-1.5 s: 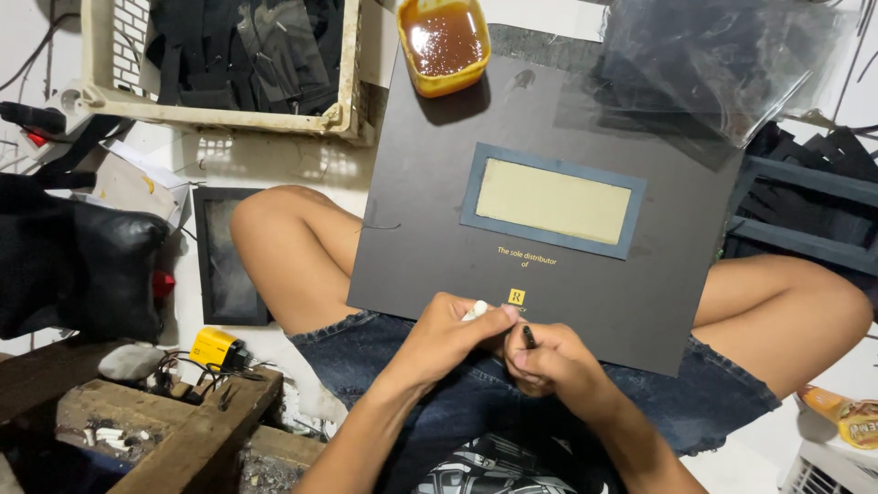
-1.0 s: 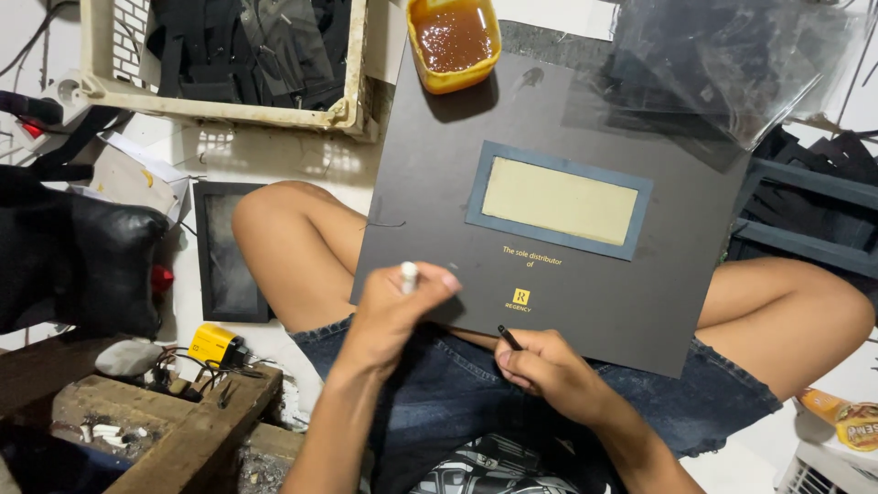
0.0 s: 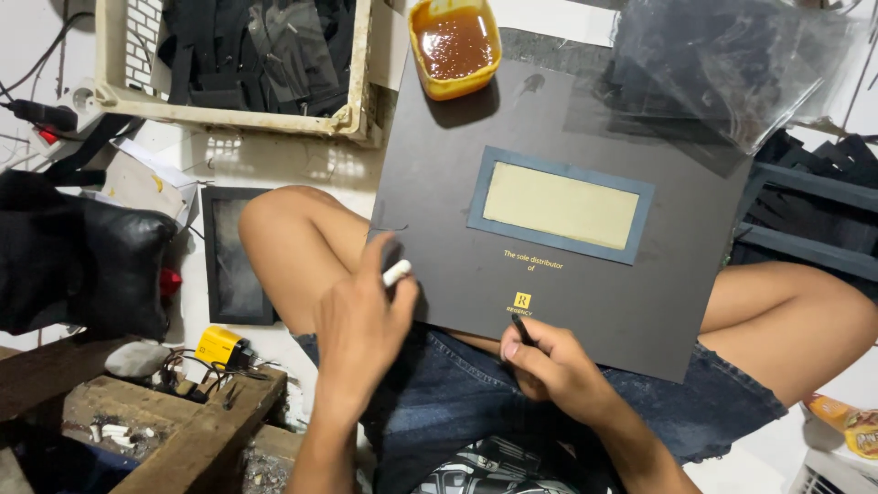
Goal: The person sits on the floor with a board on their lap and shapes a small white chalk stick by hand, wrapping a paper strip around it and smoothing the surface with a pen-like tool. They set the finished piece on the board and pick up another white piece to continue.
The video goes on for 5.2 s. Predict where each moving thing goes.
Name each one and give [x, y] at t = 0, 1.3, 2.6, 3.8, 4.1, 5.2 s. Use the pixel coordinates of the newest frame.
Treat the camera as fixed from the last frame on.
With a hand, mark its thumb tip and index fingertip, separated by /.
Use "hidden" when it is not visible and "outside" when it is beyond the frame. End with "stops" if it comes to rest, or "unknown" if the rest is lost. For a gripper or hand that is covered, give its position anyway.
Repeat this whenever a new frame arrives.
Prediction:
small white stick: [397, 273] [516, 317] [498, 298] [524, 335] [522, 322] [509, 320]
black pen-like tool: [523, 331] [561, 321] [573, 307] [554, 338] [578, 314] [532, 328]
left hand: [407, 281]/[389, 239] [515, 327]/[525, 311] [506, 314]/[500, 288] [515, 337]/[519, 335] [511, 327]/[509, 318] [502, 322]/[500, 321]
right hand: [509, 347]/[506, 360] [574, 334]/[570, 316] [590, 324]/[588, 306] [560, 346]/[562, 334] [593, 329]/[592, 309] [544, 334]/[549, 324]

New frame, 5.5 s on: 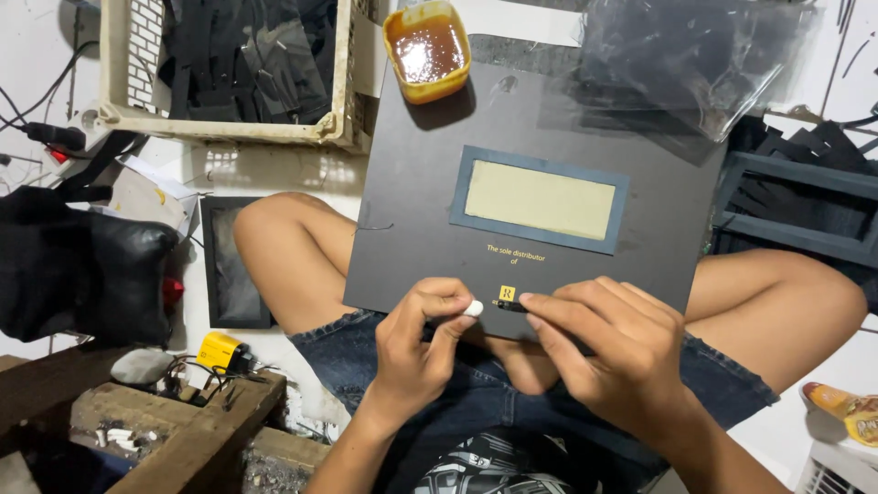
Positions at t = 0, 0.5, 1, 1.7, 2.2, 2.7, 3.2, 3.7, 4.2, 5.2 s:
small white stick: [472, 309] [483, 326] [479, 311] [486, 320] [485, 323] [474, 313] [465, 302] [459, 293] [457, 298] [519, 318]
black pen-like tool: [514, 306] [505, 323] [501, 304] [506, 320] [504, 316] [506, 313] [520, 301] [529, 296] [533, 294] [581, 322]
left hand: [471, 315]/[461, 306] [476, 327]/[471, 327] [480, 316]/[473, 310] [478, 325]/[475, 324] [479, 325]/[471, 326] [484, 328]/[468, 317] [465, 303]/[478, 291] [454, 294]/[470, 281] [445, 286]/[466, 262] [520, 336]/[517, 317]
right hand: [537, 317]/[530, 306] [513, 329]/[519, 317] [511, 323]/[518, 302] [524, 329]/[519, 317] [526, 320]/[521, 309] [526, 330]/[522, 314] [535, 320]/[525, 302] [541, 314]/[531, 297] [546, 313]/[525, 296] [537, 311]/[525, 314]

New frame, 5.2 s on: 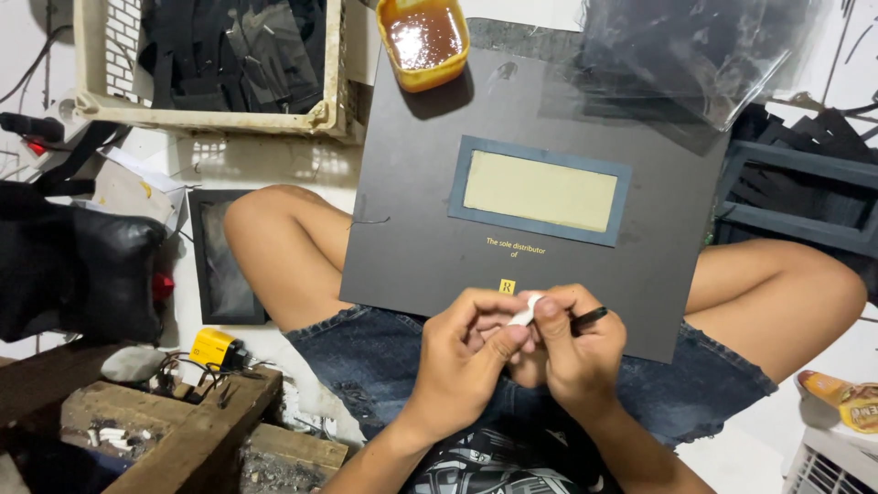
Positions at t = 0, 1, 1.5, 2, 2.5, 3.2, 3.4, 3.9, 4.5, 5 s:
small white stick: [524, 314] [515, 290] [531, 300] [504, 278] [529, 273] [542, 253] [545, 254] [542, 240] [545, 245] [531, 240]
black pen-like tool: [587, 318] [582, 320] [592, 318] [602, 305] [595, 267] [614, 244] [616, 241] [614, 233] [617, 233] [625, 244]
left hand: [525, 332]/[522, 313] [512, 311]/[502, 268] [527, 327]/[528, 294] [498, 292]/[512, 263] [528, 300]/[529, 281] [542, 279]/[547, 261] [547, 282]/[551, 261] [538, 268]/[547, 245] [533, 267]/[547, 248] [527, 265]/[536, 244]
right hand: [542, 307]/[529, 310] [523, 299]/[525, 289] [547, 299]/[546, 300] [567, 288]/[562, 316] [540, 279]/[533, 273] [557, 263]/[541, 247] [566, 264]/[548, 246] [572, 247]/[549, 243] [565, 253]/[552, 238] [549, 241]/[546, 252]

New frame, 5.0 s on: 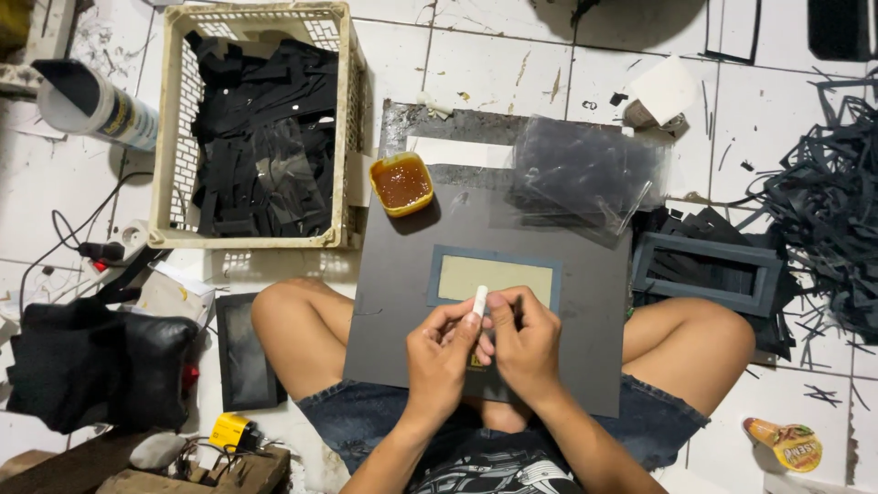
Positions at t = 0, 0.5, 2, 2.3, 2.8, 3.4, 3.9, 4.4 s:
small white stick: [479, 302] [466, 294] [481, 317] [526, 296] [613, 261] [593, 258] [564, 261] [505, 225]
black pen-like tool: [539, 301] [548, 308] [612, 254] [612, 254] [609, 241] [585, 243] [555, 237] [489, 191]
left hand: [477, 321]/[484, 305] [459, 305]/[469, 292] [482, 323]/[480, 313] [485, 325]/[484, 295] [456, 288]/[444, 249] [448, 284]/[450, 247] stops
right hand: [490, 302]/[490, 310] [525, 311]/[521, 327] [515, 316]/[508, 292] [541, 304]/[528, 291] [623, 267]/[622, 247] [590, 267]/[600, 251] [557, 264]/[569, 249] [510, 233]/[513, 204]

